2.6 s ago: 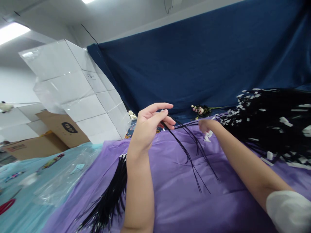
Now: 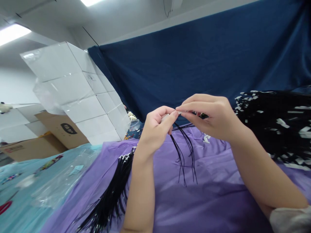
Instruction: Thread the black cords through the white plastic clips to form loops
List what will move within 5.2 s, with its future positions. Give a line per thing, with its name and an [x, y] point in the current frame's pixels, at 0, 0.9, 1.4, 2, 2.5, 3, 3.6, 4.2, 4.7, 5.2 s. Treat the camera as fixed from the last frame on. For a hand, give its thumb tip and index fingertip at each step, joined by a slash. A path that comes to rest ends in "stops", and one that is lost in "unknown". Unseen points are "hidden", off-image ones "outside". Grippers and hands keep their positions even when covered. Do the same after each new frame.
bundle of black cords with white end: [183, 142] [184, 141] [181, 141] [180, 141] [174, 144] [181, 144] [174, 148] [178, 150] [174, 149] [174, 149]
white plastic clip: [178, 113] [182, 110] [179, 110] [183, 111] [183, 112] [175, 106] [173, 108] [172, 107] [174, 107] [177, 111]
left hand: [178, 111]/[179, 118] [180, 109]/[177, 115] [179, 108]/[181, 116] [182, 112]/[181, 114] [182, 112]/[182, 120] [173, 106]/[175, 115] [171, 108]/[173, 117] [170, 107]/[171, 116] [171, 108]/[174, 115] [176, 111]/[177, 120]
right hand: [185, 114]/[176, 115] [183, 113]/[179, 113] [185, 114]/[181, 117] [183, 116]/[183, 115] [184, 117]/[181, 115] [177, 126]/[172, 111] [165, 138]/[171, 143] [166, 135]/[170, 139] [170, 123]/[171, 121] [181, 113]/[179, 112]

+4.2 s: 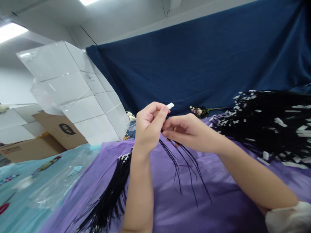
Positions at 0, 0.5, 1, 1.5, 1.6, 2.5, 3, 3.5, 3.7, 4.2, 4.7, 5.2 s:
white plastic clip: [170, 106] [172, 107] [175, 111] [173, 106] [172, 105] [169, 100] [171, 100] [172, 101] stops
left hand: [168, 106]/[170, 115] [169, 108]/[172, 115] [174, 111]/[175, 120] [175, 108]/[175, 117] [173, 107]/[173, 115] [170, 102]/[172, 110] [173, 103]/[174, 111] stops
right hand: [164, 134]/[169, 138] [169, 123]/[170, 121] [180, 112]/[177, 112] [182, 114]/[181, 110] [179, 120]/[179, 119] [164, 136]/[171, 132] [161, 136]/[166, 126] [160, 137]/[158, 126] [161, 138]/[159, 126] [161, 138]/[159, 123] [162, 137]/[160, 126] [166, 140]/[160, 128]

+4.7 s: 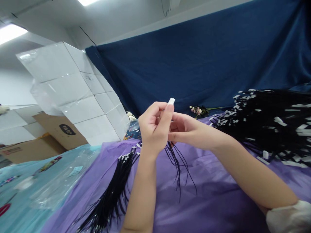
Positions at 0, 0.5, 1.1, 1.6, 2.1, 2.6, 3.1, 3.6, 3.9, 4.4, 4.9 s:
bundle of black cords with white end: [174, 152] [174, 154] [171, 154] [169, 153] [171, 150] [172, 149] [169, 150] [163, 149] [164, 150] stops
white plastic clip: [172, 102] [171, 103] [167, 100] [164, 100] [163, 100] [162, 99] [162, 100] [148, 99] [150, 98] [152, 100] [155, 101]
left hand: [173, 105]/[173, 113] [172, 106]/[173, 113] [168, 104]/[171, 112] [165, 103]/[168, 111] [162, 101]/[167, 110] [161, 101]/[166, 109] [161, 101]/[165, 110] [149, 100]/[154, 109] [149, 100]/[156, 109] [151, 101]/[157, 109] [153, 103]/[159, 108]
right hand: [161, 137]/[160, 126] [166, 140]/[160, 128] [162, 137]/[160, 128] [163, 133]/[162, 125] [165, 129]/[164, 123] [165, 127]/[165, 119] [167, 137]/[165, 128] [167, 132]/[174, 135] [166, 133]/[174, 135] [179, 118]/[183, 120] [226, 80]/[225, 88]

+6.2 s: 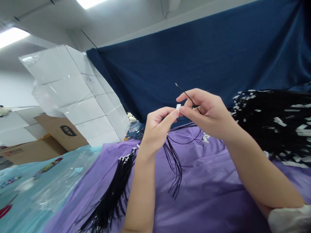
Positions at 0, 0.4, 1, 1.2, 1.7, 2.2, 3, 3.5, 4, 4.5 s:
white plastic clip: [178, 107] [178, 112] [172, 112] [171, 111] [169, 111] [168, 111] [170, 113] [172, 114] stops
left hand: [179, 111]/[180, 120] [180, 111]/[182, 112] [174, 107]/[174, 111] [172, 106]/[174, 110] [172, 106]/[171, 112] [170, 106]/[169, 112] [173, 110]/[168, 114] [175, 111]/[171, 115] [176, 110]/[172, 114] [178, 112]/[174, 116]
right hand: [180, 108]/[177, 105] [179, 112]/[181, 112] [184, 107]/[189, 122] [186, 107]/[191, 122] [186, 107]/[193, 122] [184, 112]/[190, 119] [183, 111]/[182, 117] [182, 112]/[182, 119] [185, 112]/[184, 120] [184, 113]/[183, 121]

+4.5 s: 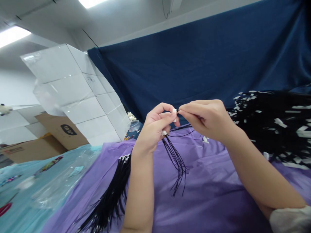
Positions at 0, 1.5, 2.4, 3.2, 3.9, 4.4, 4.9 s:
white plastic clip: [174, 114] [158, 104] [157, 103] [160, 103] [163, 103] [166, 103] [170, 105]
left hand: [179, 111]/[175, 115] [163, 102]/[160, 108] [162, 102]/[158, 108] [164, 102]/[161, 108] [167, 102]/[164, 105] [169, 102]/[167, 105] [173, 105]/[172, 106]
right hand: [185, 113]/[184, 121] [171, 140]/[173, 138] [188, 117]/[188, 118] [272, 55]/[272, 43] [194, 97]/[198, 98] [184, 107]/[184, 111] [185, 106]/[185, 113]

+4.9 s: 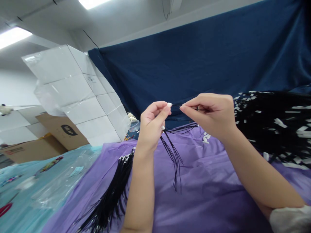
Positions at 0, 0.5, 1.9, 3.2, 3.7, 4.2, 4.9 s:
bundle of black cords with white end: [172, 149] [174, 150] [174, 150] [174, 152] [172, 149] [170, 148] [180, 148]
white plastic clip: [169, 106] [172, 105] [174, 108] [176, 112] [167, 105] [155, 103] [168, 105]
left hand: [172, 105]/[171, 106] [174, 107]/[173, 106] [178, 111]/[176, 110] [180, 113]/[179, 114] [172, 104]/[169, 107] [158, 98]/[157, 103] [170, 101]/[170, 106]
right hand: [184, 106]/[184, 113] [188, 106]/[187, 113] [190, 108]/[189, 115] [190, 111]/[189, 120] [194, 110]/[192, 110] [186, 138]/[180, 139] [173, 135]/[172, 142]

